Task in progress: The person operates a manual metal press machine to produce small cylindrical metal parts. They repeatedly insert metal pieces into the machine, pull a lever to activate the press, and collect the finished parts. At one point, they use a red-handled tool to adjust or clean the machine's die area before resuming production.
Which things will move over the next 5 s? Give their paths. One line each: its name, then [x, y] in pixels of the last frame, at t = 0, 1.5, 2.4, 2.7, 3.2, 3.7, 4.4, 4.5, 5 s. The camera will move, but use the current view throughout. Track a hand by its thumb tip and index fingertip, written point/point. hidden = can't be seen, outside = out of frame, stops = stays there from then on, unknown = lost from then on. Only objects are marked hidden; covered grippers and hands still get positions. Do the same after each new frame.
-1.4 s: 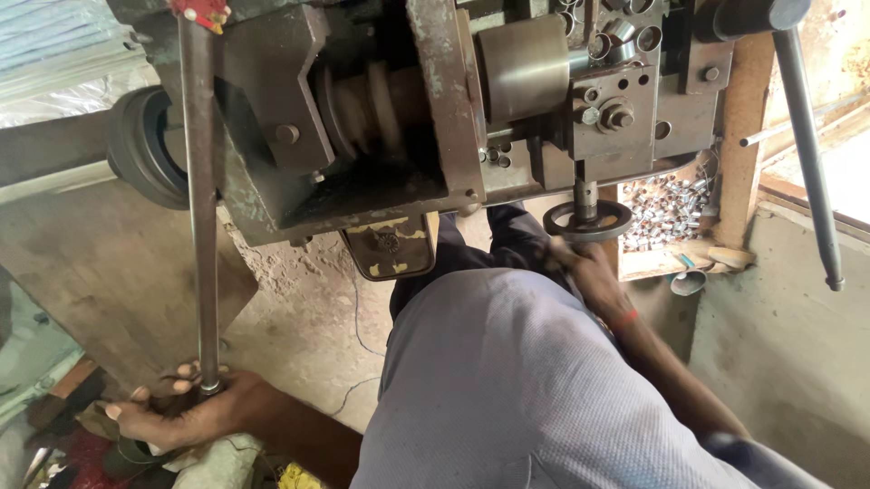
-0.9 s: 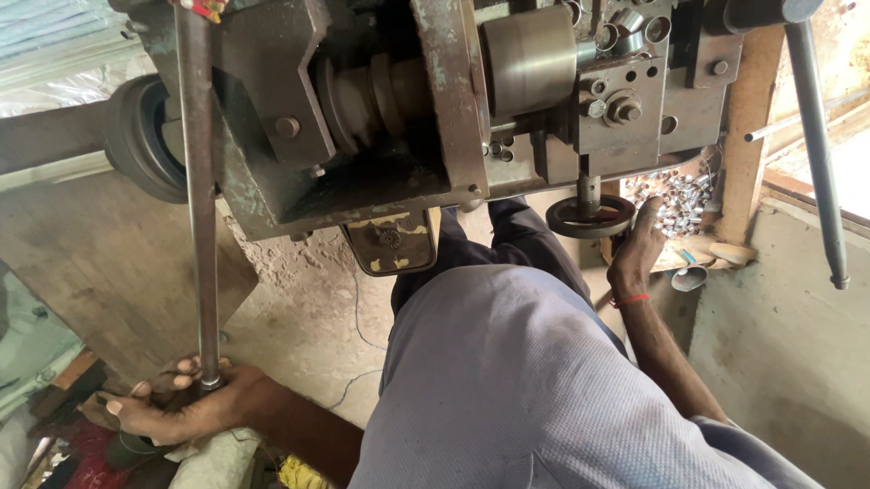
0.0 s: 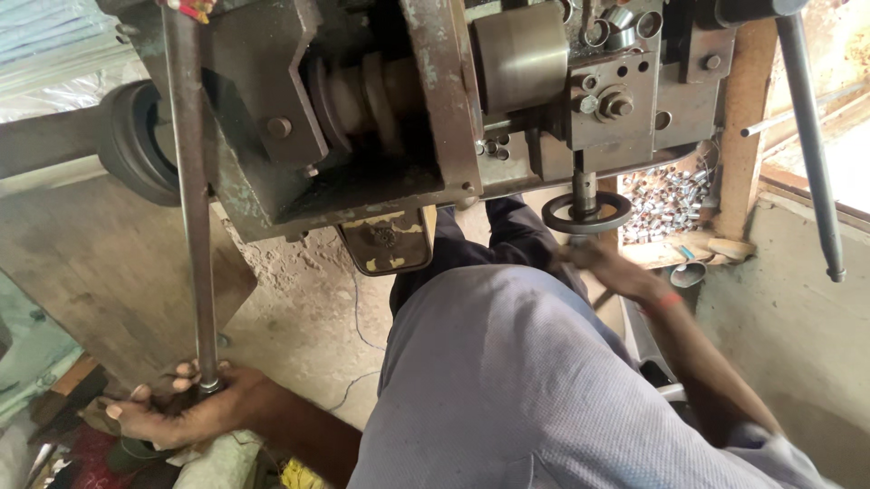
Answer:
left hand: [191, 366]/[123, 414] [199, 362]/[126, 408] [172, 369]/[117, 406] [177, 376]/[117, 416] [180, 371]/[122, 407] [149, 380]/[105, 400] [163, 370]/[107, 402] [187, 367]/[116, 407] [180, 372]/[112, 420]
right hand: [577, 245]/[559, 251] [653, 203]/[607, 206] [542, 234]/[546, 236] [549, 224]/[553, 221] [553, 234]/[550, 245] [656, 201]/[606, 209] [579, 218]/[575, 214] [619, 224]/[607, 218] [563, 231]/[562, 223]

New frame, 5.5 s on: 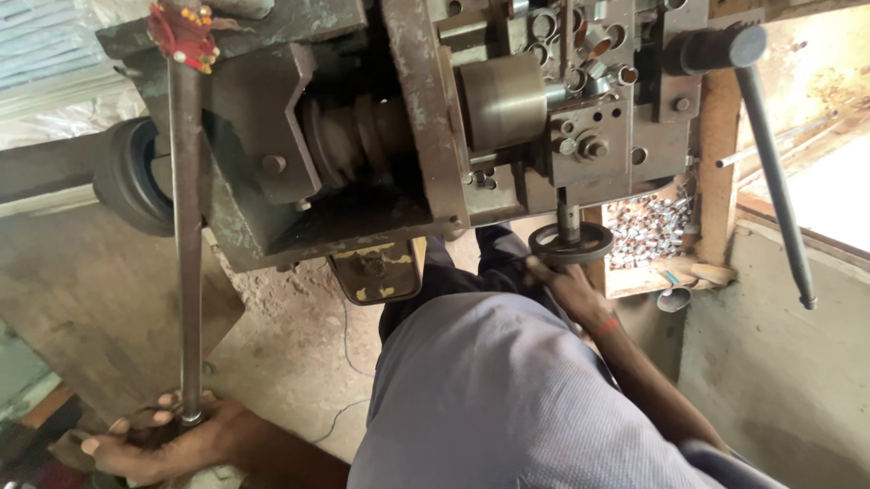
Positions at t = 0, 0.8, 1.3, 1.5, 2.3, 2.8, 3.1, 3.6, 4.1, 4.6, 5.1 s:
left hand: [141, 410]/[80, 444] [148, 415]/[80, 455] [147, 406]/[90, 447] [151, 410]/[94, 451] [155, 408]/[84, 454] [159, 407]/[93, 453] [139, 414]/[87, 447] [154, 409]/[100, 449] [181, 402]/[108, 458] [150, 409]/[84, 460] [158, 421]/[107, 455]
right hand: [536, 260]/[533, 266] [623, 223]/[580, 232] [536, 241]/[539, 243] [573, 261]/[562, 263] [571, 231]/[563, 230] [618, 228]/[580, 227] [621, 223]/[584, 227] [510, 243]/[518, 250] [552, 246]/[544, 239] [581, 257]/[566, 248] [612, 229]/[575, 231]

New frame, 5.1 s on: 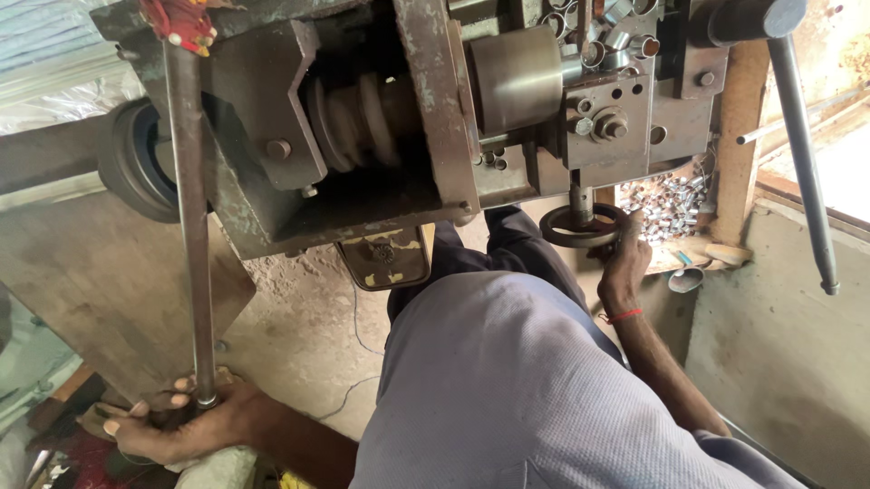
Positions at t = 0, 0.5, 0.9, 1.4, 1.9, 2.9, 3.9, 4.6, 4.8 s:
long steel lever with red cloth: [194, 223] [192, 218] [193, 215] [200, 214] [195, 219] [192, 221] [192, 218] [219, 223] [219, 226]
left hand: [179, 394]/[131, 425] [123, 436]/[121, 406] [172, 380]/[113, 422] [195, 381]/[137, 423] [166, 389]/[116, 421] [169, 381]/[104, 427] [183, 386]/[114, 433] [231, 379]/[176, 425] [225, 384]/[175, 426]
right hand: [642, 215]/[601, 216] [653, 202]/[604, 217] [528, 228]/[534, 228] [565, 244]/[552, 222] [603, 241]/[591, 234] [640, 213]/[599, 229] [545, 240]/[541, 222] [551, 231]/[555, 221] [546, 235]/[545, 223]

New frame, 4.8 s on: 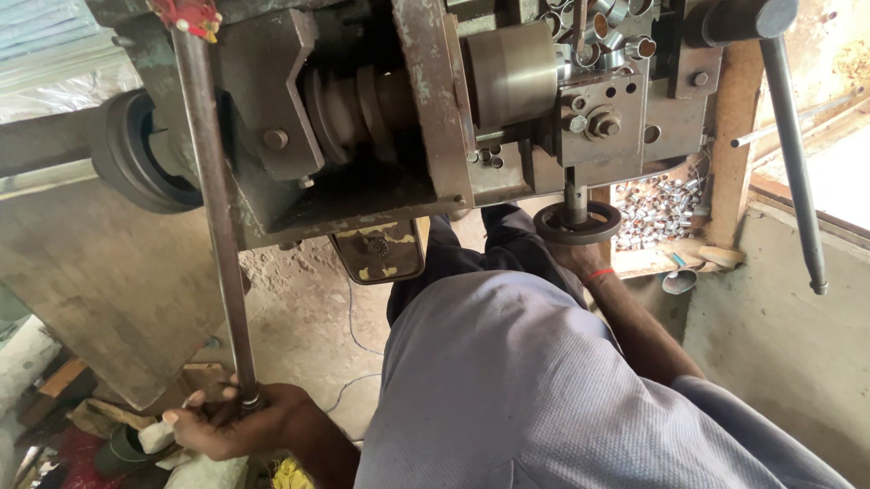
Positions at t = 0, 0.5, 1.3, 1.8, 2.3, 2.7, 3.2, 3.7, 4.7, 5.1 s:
long steel lever with red cloth: [219, 217] [219, 215] [187, 216] [195, 215] [195, 215] [194, 216] [199, 213] [213, 217] [242, 220] [219, 219]
left hand: [223, 377]/[172, 418] [229, 378]/[179, 415] [126, 409]/[107, 402] [160, 381]/[108, 415] [170, 373]/[117, 407] [166, 378]/[111, 422] [183, 379]/[118, 421] [214, 379]/[162, 427] [252, 389]/[217, 405] [229, 383]/[176, 432]
right hand: [544, 232]/[543, 221] [546, 231]/[542, 224] [588, 219]/[578, 220] [643, 214]/[600, 210] [652, 213]/[601, 229] [569, 236]/[559, 249] [535, 243]/[531, 252] [533, 236]/[536, 228] [541, 231]/[539, 220] [540, 238]/[542, 225]

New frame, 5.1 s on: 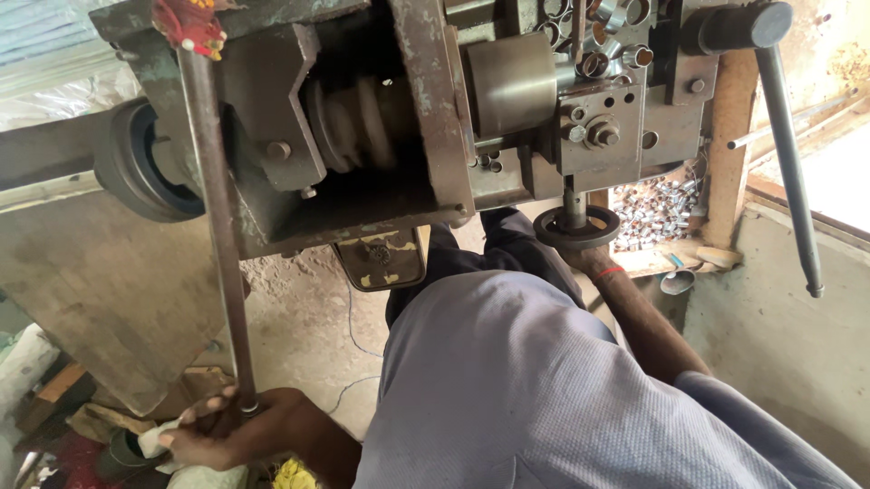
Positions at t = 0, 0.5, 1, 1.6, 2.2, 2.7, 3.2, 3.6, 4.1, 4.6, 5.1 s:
long steel lever with red cloth: [220, 225] [206, 222] [205, 228] [202, 226] [203, 224] [206, 222] [207, 222] [215, 223] [295, 230] [316, 271] [312, 279]
dark metal handwheel: [576, 227] [582, 228] [586, 230] [583, 228] [585, 230] [589, 228] [587, 230] [585, 234] [585, 229] [608, 263] [608, 263]
grey steel lever with round hub: [790, 160] [790, 160] [790, 160] [790, 160] [790, 160] [790, 160] [790, 160] [790, 160] [790, 160] [790, 160] outside
left hand: [231, 390]/[178, 439] [184, 386]/[132, 426] [131, 425]/[159, 394] [162, 390]/[114, 418] [183, 383]/[125, 421] [163, 407]/[131, 413] [192, 392]/[135, 425] [190, 410]/[173, 402] [328, 400]/[334, 385] [347, 401]/[341, 376] [346, 402]/[346, 382]
right hand: [541, 241]/[542, 228] [583, 264]/[571, 271] [607, 232]/[585, 242] [651, 220]/[606, 255] [658, 215]/[605, 226] [666, 208]/[607, 221] [603, 234]/[594, 236] [596, 239]/[584, 236] [584, 245]/[581, 239] [673, 258]/[683, 258] outside

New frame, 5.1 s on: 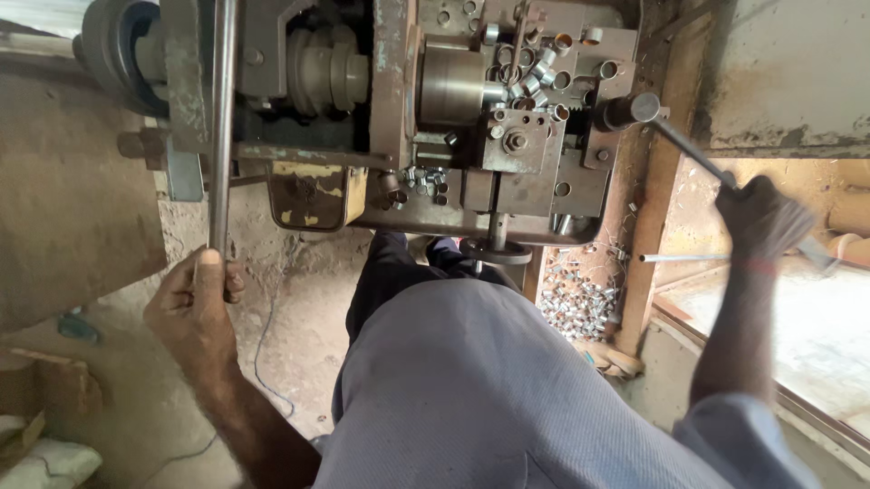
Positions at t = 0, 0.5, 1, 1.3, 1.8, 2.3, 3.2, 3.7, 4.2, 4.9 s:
long steel lever with red cloth: [222, 122] [223, 126] [220, 127] [218, 129] [222, 134] [225, 142] [225, 150] [225, 150] [221, 135] [219, 133]
grey steel lever with round hub: [734, 185] [773, 115] [769, 114] [764, 117] [765, 126] [755, 161] stops
short shiny metal tube: [495, 94] [495, 94] [495, 94] [495, 94] [495, 94] [495, 94] [495, 82] [532, 79] [562, 48] hidden
left hand: [209, 256]/[217, 249] [219, 260]/[206, 248] [220, 259]/[211, 247] [228, 259]/[218, 248] [225, 256]/[218, 246] [230, 258]/[220, 245] [232, 269]/[221, 255] [231, 266]/[218, 253] [224, 269]/[215, 257] [220, 268]/[209, 261]
right hand: [732, 180]/[747, 207] [755, 114]/[787, 119] [759, 112]/[779, 116] [764, 110]/[778, 119] [767, 133]/[781, 101] [478, 123]/[511, 60] [469, 130]/[502, 87] [528, 80]/[545, 50] [582, 109]/[624, 60] [553, 155]/[585, 33]

